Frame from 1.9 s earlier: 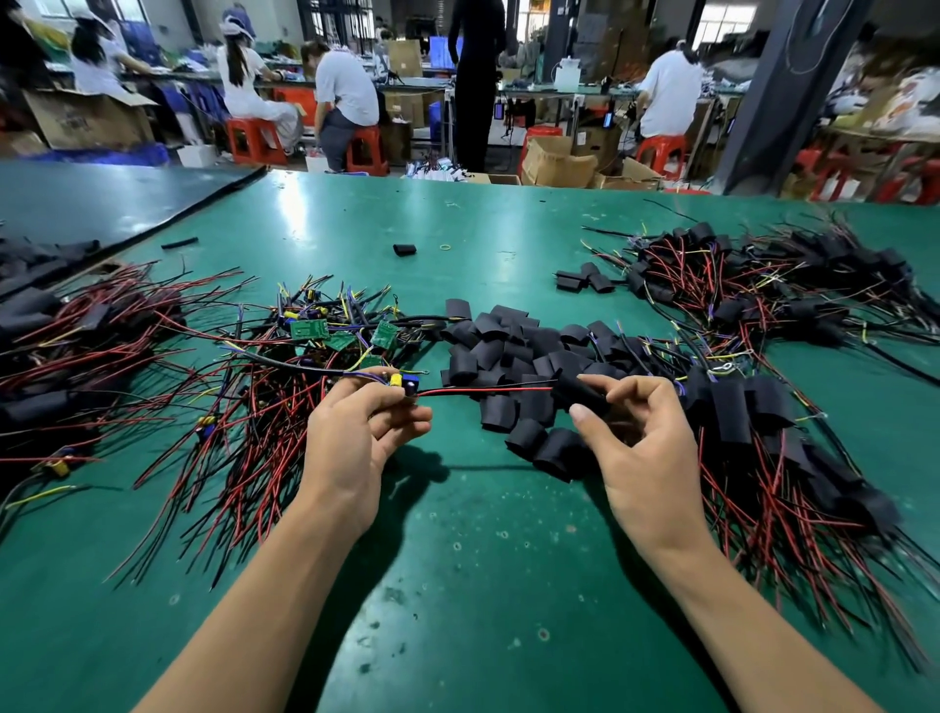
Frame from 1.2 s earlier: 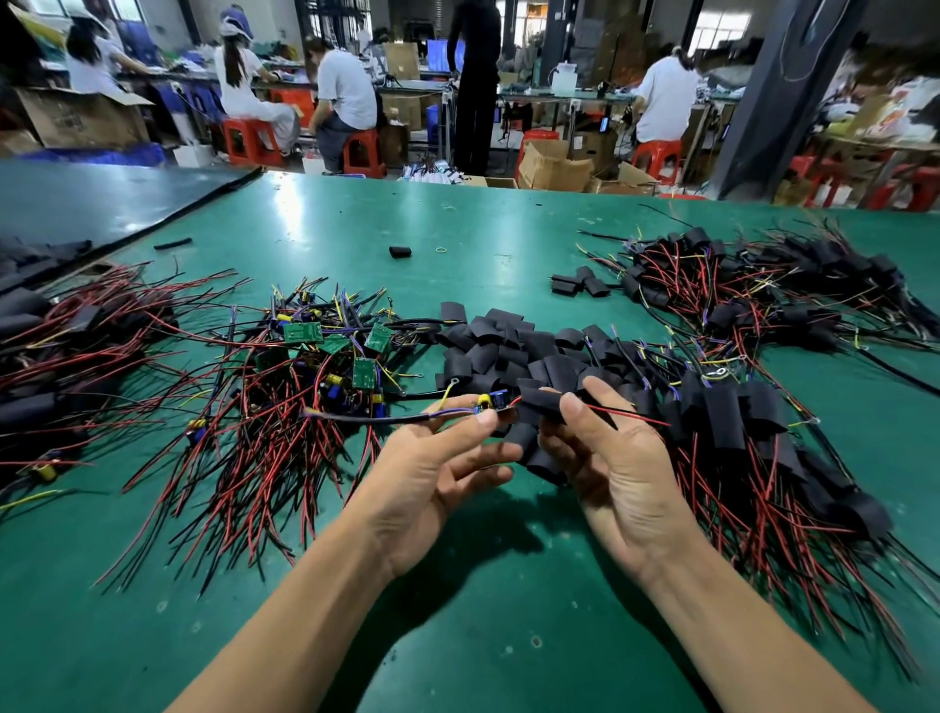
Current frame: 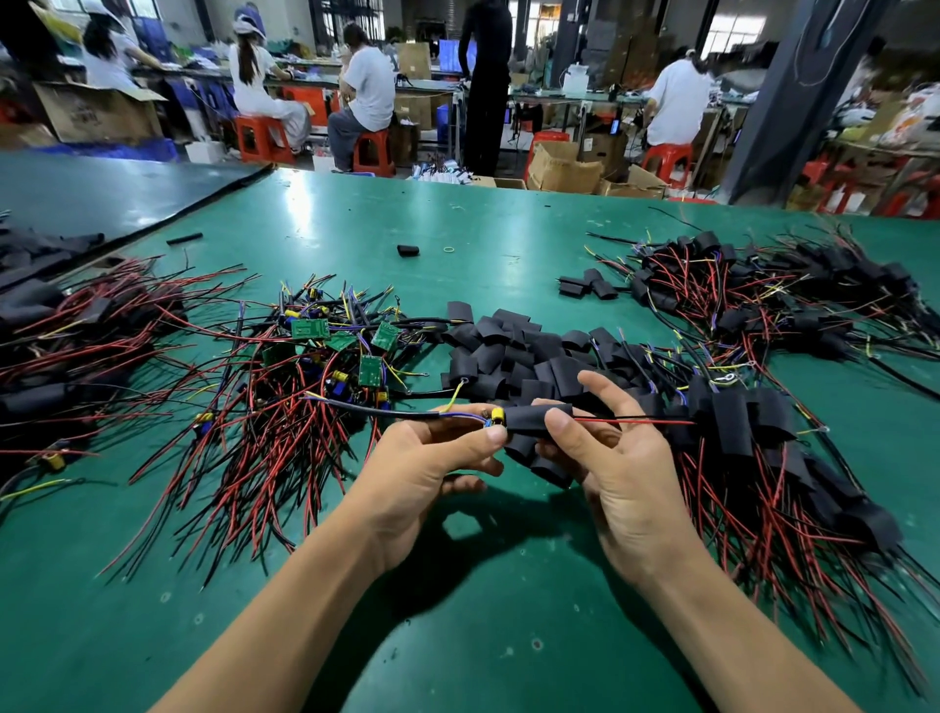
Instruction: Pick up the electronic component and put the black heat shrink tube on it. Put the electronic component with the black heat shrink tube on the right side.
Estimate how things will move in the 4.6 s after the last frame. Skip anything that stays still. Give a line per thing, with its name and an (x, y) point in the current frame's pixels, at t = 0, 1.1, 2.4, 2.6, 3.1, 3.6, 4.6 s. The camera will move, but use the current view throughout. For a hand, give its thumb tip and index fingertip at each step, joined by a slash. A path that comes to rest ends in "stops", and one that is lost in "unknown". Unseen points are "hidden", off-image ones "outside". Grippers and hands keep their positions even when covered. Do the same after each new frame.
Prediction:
small circuit board with wires: (501, 418) (519, 422) (627, 355) (762, 368) hidden hidden hidden
black heat shrink tube: (530, 420) (527, 422) (627, 355) (762, 368) hidden hidden hidden
small circuit board with wires: (370, 372) (370, 372) (370, 372) (370, 372) (370, 372) (397, 414) (410, 379)
left hand: (506, 437)/(509, 419) (496, 431)/(508, 403) (505, 411)/(499, 405) (484, 421)/(483, 421) (390, 402)/(354, 368) (412, 410)/(409, 406) (429, 372)/(413, 363)
right hand: (550, 422)/(573, 374) (541, 429)/(538, 390) (644, 363)/(602, 373) (756, 354)/(689, 363) (567, 421)/(565, 417) (513, 480)/(520, 450) (541, 441)/(525, 417)

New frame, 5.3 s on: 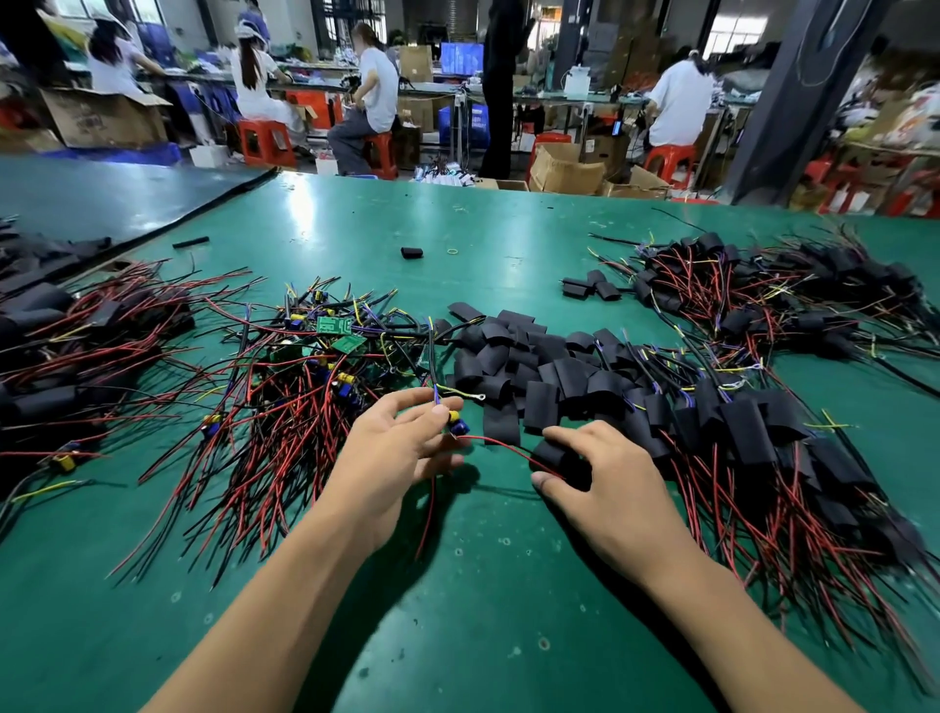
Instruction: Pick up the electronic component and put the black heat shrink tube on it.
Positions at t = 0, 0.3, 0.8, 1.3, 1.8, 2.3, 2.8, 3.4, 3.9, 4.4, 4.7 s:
small circuit board with wires: (454, 425) (439, 376) (426, 406) (442, 415) (471, 409) (509, 413) (515, 414) (523, 415) (529, 411) (523, 428) (531, 430)
black heat shrink tube: (560, 460) (579, 422) (615, 387) (598, 400) (583, 406) (551, 417) (554, 414) (548, 414) (536, 410) (525, 428) (532, 430)
left hand: (439, 406)/(438, 391) (423, 388)/(422, 360) (412, 412)/(412, 395) (423, 424)/(425, 409) (461, 410)/(454, 409) (496, 412)/(501, 412) (499, 415)/(501, 420) (511, 414)/(523, 415) (510, 414)/(527, 408) (508, 426)/(512, 423) (522, 423)/(515, 420)
right hand: (535, 473)/(544, 427) (557, 435)/(571, 407) (606, 395)/(606, 384) (585, 409)/(581, 392) (574, 414)/(585, 418) (544, 431)/(527, 410) (548, 423)/(531, 417) (541, 425)/(528, 409) (554, 412)/(534, 404) (540, 430)/(509, 432) (539, 431)/(503, 436)

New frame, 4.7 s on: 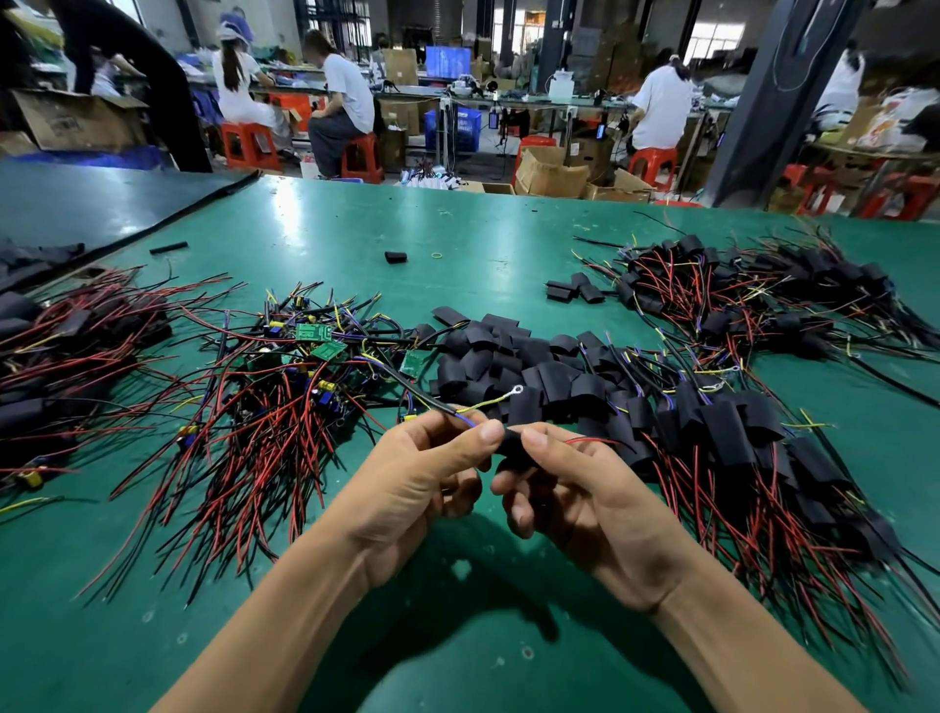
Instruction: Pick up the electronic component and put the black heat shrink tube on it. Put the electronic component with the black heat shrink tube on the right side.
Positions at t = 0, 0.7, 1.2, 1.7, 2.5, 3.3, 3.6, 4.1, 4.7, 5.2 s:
small circuit board with wires: (413, 363) (413, 363) (432, 377) (442, 389) (457, 391) (474, 443) (467, 460) (448, 467) (446, 478) (494, 467)
black heat shrink tube: (543, 465) (543, 465) (539, 471) (535, 469) (541, 475) (568, 440) (590, 433) (591, 440) (574, 459) (587, 438)
small circuit board with wires: hidden (408, 425) (454, 439) (469, 447) (504, 470) stops
left hand: (501, 432)/(495, 429) (415, 431)/(403, 411) (446, 427)/(425, 418) (471, 446)/(465, 434) (488, 434)/(456, 401) (491, 432)/(491, 426) (498, 462)/(484, 459) (484, 453)/(463, 469) (467, 436)/(477, 457) (488, 463)/(496, 446)
right hand: (518, 440)/(484, 445) (658, 383)/(628, 392) (511, 485)/(516, 444) (516, 485)/(512, 437) (509, 482)/(511, 462) (531, 445)/(541, 417) (563, 409)/(558, 441) (596, 389)/(565, 446) (566, 405)/(571, 463) (557, 408)/(557, 445)

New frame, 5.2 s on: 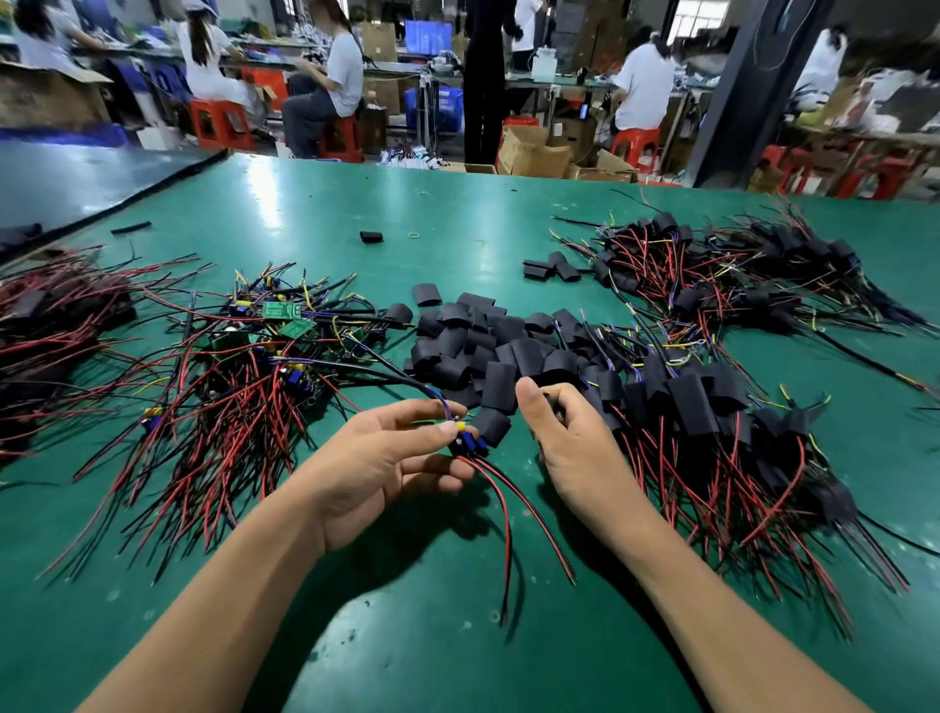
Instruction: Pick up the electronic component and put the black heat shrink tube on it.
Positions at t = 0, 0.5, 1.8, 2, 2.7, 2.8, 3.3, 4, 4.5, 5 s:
small circuit board with wires: (458, 437) (453, 435) (404, 399) (410, 405) (416, 385) (410, 377) (396, 370) (411, 385) (398, 377) (380, 367)
black heat shrink tube: (552, 407) (545, 415) (570, 387) (563, 388) (575, 375) (571, 370) (560, 394) (535, 406) (535, 401) (556, 377)
left hand: (456, 435)/(466, 420) (461, 426)/(455, 414) (403, 380)/(394, 389) (412, 385)/(402, 397) (407, 390)/(408, 389) (400, 386)/(403, 383) (387, 372)/(386, 377) (406, 380)/(408, 395) (389, 374)/(393, 382) (371, 372)/(371, 372)
right hand: (524, 379)/(527, 417) (497, 404)/(510, 408) (546, 379)/(542, 363) (535, 380)/(537, 367) (555, 372)/(558, 369) (552, 372)/(557, 364) (542, 383)/(541, 391) (531, 427)/(543, 396) (526, 413)/(537, 393) (545, 381)/(543, 363)

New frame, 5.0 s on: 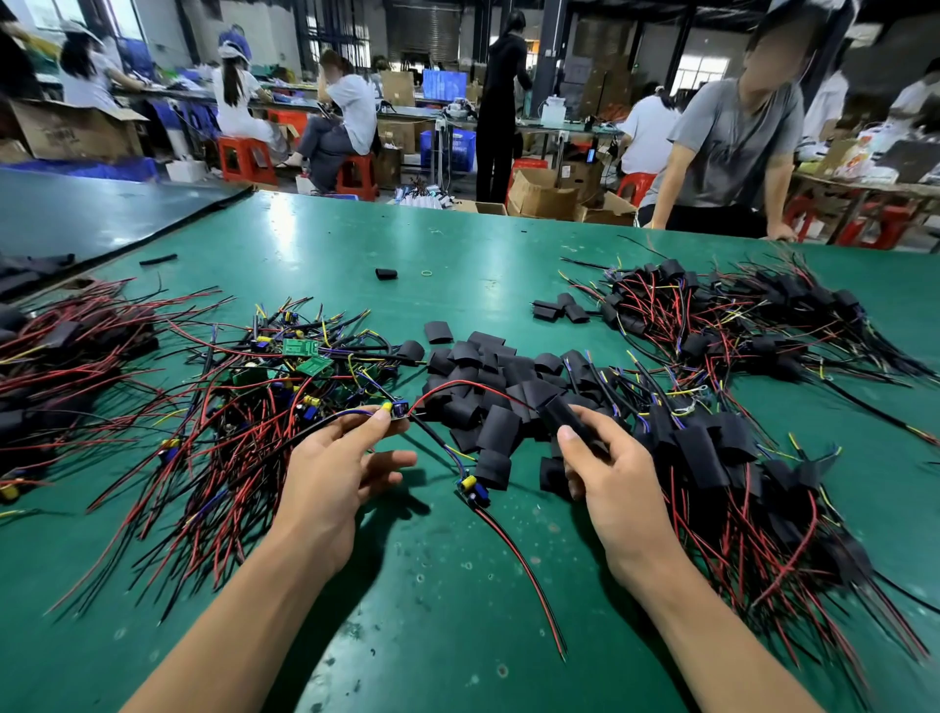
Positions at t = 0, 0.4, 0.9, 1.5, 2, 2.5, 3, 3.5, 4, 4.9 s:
small circuit board with wires: (395, 409) (389, 404) (414, 418) (435, 405) (460, 428) (478, 439) (490, 440) (477, 435) (473, 439) (473, 445)
black heat shrink tube: (568, 423) (564, 434) (551, 432) (517, 441) (508, 413) (528, 434) (542, 429) (527, 441) (519, 450) (505, 454)
left hand: (386, 413)/(386, 413) (381, 408)/(383, 406) (410, 421)/(412, 420) (427, 414)/(436, 411) (454, 427)/(468, 434) (472, 440)/(480, 448) (484, 449)/(483, 446) (466, 441)/(468, 435) (464, 441)/(469, 441) (461, 435)/(461, 454)
right hand: (557, 428)/(555, 409) (551, 437)/(547, 418) (535, 440)/(532, 419) (518, 458)/(505, 431) (583, 401)/(516, 404) (518, 452)/(506, 409) (540, 437)/(511, 427) (515, 459)/(501, 427) (502, 456)/(493, 439) (504, 454)/(479, 442)

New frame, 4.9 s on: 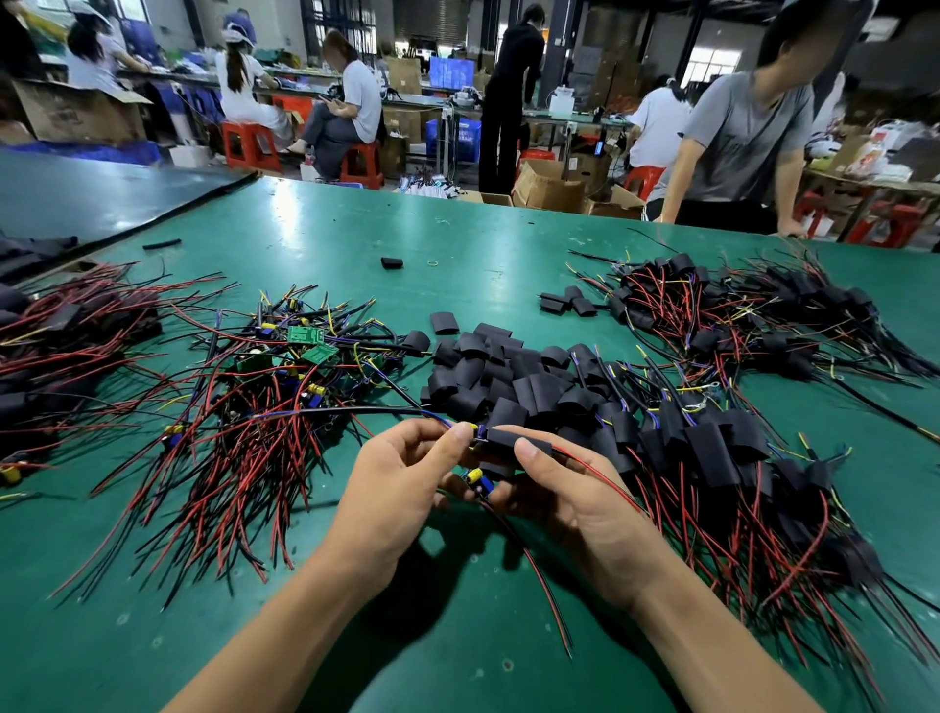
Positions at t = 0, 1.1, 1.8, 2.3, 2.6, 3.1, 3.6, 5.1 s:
small circuit board with wires: (482, 435) (497, 451) (498, 444) (510, 445) (511, 444) (503, 447) (497, 447) (520, 447)
left hand: (470, 426)/(468, 445) (495, 454)/(508, 438) (475, 437)/(491, 443) (488, 456)/(492, 462) (490, 448)/(499, 458) (496, 457)/(507, 430) (491, 456)/(507, 441) (505, 446)/(495, 474)
right hand: (513, 445)/(487, 433) (529, 423)/(503, 395) (514, 455)/(506, 420) (528, 438)/(525, 436) (519, 438)/(509, 430) (534, 425)/(491, 419) (507, 429)/(463, 436) (537, 414)/(518, 505)

